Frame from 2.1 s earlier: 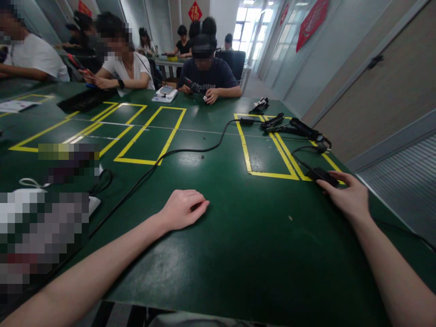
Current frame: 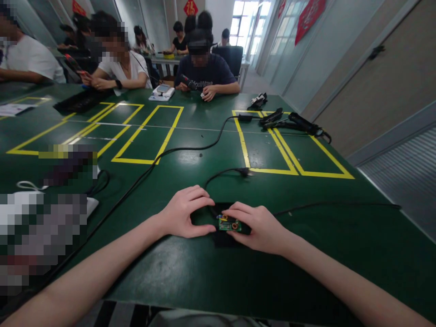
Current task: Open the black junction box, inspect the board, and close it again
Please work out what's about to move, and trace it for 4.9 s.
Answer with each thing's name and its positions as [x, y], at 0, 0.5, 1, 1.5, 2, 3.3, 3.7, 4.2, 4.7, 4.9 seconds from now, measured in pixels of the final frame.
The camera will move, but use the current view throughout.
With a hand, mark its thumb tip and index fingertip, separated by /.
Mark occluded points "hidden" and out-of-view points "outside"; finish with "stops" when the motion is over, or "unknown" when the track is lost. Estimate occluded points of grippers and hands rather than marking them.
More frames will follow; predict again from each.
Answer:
green circuit board with black power cord: [230, 223] [229, 222] [225, 219] [223, 218] [221, 214] [221, 211] [223, 228] [222, 226] [222, 219] [222, 219]
black junction box cover: [222, 209] [219, 209] [219, 198] stops
black junction box base: [227, 239] [225, 242] [224, 242] [225, 236] [224, 237] [224, 237] [224, 237] [223, 230] [222, 223] [223, 223]
left hand: [218, 228]/[215, 208] [219, 241]/[216, 212] [214, 221]/[214, 209] [209, 219]/[213, 213] [208, 214]/[210, 207] [210, 215]/[211, 200] [201, 213]/[191, 222] [201, 216]/[191, 225] [205, 211]/[192, 222] [209, 208]/[195, 218]
right hand: [231, 228]/[222, 214] [230, 227]/[221, 218] [225, 234]/[216, 206] [223, 227]/[218, 212] [232, 231]/[228, 207] [242, 213]/[241, 213] [246, 228]/[246, 230] [241, 227]/[242, 230] [240, 216]/[238, 223] [240, 216]/[239, 225]

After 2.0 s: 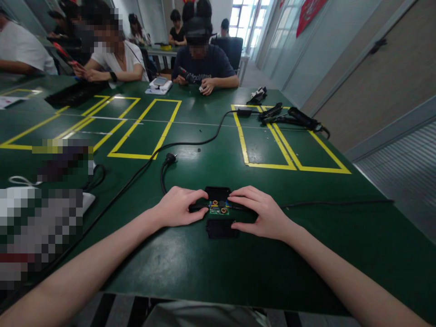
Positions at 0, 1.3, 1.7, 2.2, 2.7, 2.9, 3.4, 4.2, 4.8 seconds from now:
green circuit board with black power cord: [219, 208] [219, 206] [221, 222] [220, 221] [219, 213] stops
black junction box base: [222, 229] [222, 229] [222, 229] [220, 225] [220, 217] stops
left hand: [206, 209]/[208, 202] [208, 210]/[208, 195] [198, 208]/[188, 217] [198, 210]/[188, 219] [203, 206]/[190, 216] [207, 203]/[193, 213] [208, 203]/[195, 213] [205, 198]/[203, 190] [210, 229]/[219, 190]
right hand: [230, 225]/[225, 201] [239, 207]/[238, 208] [243, 222]/[244, 224] [238, 221]/[239, 224] [238, 210]/[236, 217] [237, 211]/[237, 219] [236, 210]/[236, 219] [236, 209]/[225, 191] [236, 207]/[227, 206]

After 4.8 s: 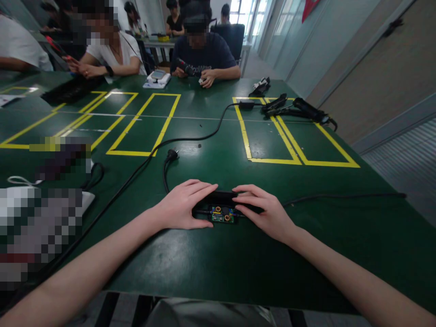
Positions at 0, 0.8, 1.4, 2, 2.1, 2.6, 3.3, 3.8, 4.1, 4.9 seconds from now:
black junction box cover: [221, 197] [223, 198] [224, 201] [225, 211] [226, 211] [225, 212] [228, 217] [228, 208] stops
left hand: [212, 226]/[221, 186] [211, 226]/[222, 188] [213, 226]/[222, 197] [214, 221]/[219, 212] [214, 221]/[219, 212] [218, 219]/[220, 206] [225, 225]/[231, 209] [226, 225]/[227, 195] [226, 221]/[218, 206] [222, 217]/[220, 204]
right hand: [238, 204]/[229, 203] [239, 200]/[233, 203] [239, 208]/[236, 210] [233, 226]/[240, 215] [232, 227]/[234, 213] [232, 222]/[228, 213] [231, 224]/[226, 214] [231, 220]/[232, 208] [228, 218]/[227, 208] [227, 216]/[226, 209]

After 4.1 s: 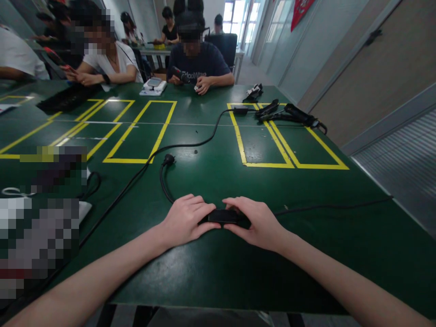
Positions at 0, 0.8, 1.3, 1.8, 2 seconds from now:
left hand: [222, 226]/[214, 211] [219, 223]/[217, 210] [219, 222]/[223, 206] [219, 224]/[221, 208] [219, 225]/[220, 211]

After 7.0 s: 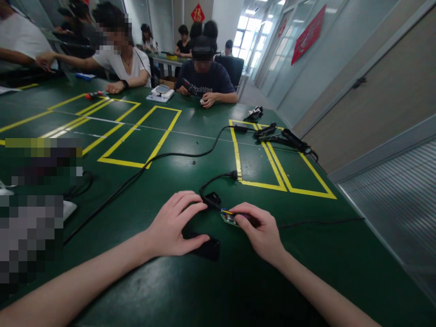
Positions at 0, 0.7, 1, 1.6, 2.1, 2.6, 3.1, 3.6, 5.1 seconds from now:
green circuit board with black power cord: [230, 217] [205, 224] [205, 222] [205, 218] [206, 220] [207, 220] [208, 215] [208, 215] [207, 225]
black junction box cover: [212, 200] [208, 209] [208, 207] [207, 201] [207, 201] [207, 201] [212, 202] [211, 197] [211, 197]
black junction box base: [206, 247] [204, 245] [201, 244] [198, 252] [203, 251] [207, 240] [207, 230] stops
left hand: [205, 235]/[210, 207] [199, 221]/[189, 220] [200, 219]/[197, 212] [199, 217]/[200, 206] [200, 218]/[200, 206] [201, 220]/[200, 208] [202, 214]/[204, 202] [201, 214]/[202, 204] [191, 211]/[194, 210]
right hand: [232, 214]/[226, 216] [215, 235]/[210, 215] [209, 243]/[207, 214] [206, 247]/[207, 203] [208, 244]/[205, 207] [211, 229]/[206, 209] [208, 221]/[207, 211] [206, 223]/[204, 201] [225, 217]/[223, 217]

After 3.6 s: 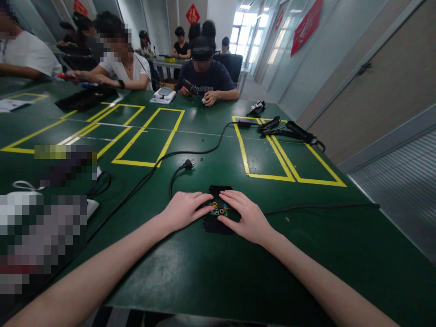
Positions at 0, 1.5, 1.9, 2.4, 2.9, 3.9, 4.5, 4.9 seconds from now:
green circuit board with black power cord: [219, 209] [219, 218] [220, 218] [220, 218] [221, 223] [223, 220] stops
black junction box cover: [221, 192] [221, 192] [221, 192] [221, 205] [222, 214] [223, 216] stops
left hand: [212, 207]/[212, 198] [204, 205]/[206, 204] [208, 206]/[211, 188] [211, 229]/[215, 206] [211, 225]/[213, 213] [215, 224]/[214, 215] [215, 226]/[220, 207] [216, 227]/[217, 212]
right hand: [219, 216]/[215, 196] [236, 209]/[234, 210] [233, 209]/[229, 193] [233, 210]/[230, 211] [235, 221]/[229, 216] [242, 214]/[257, 231] [245, 224]/[265, 242] [278, 234]/[296, 250]

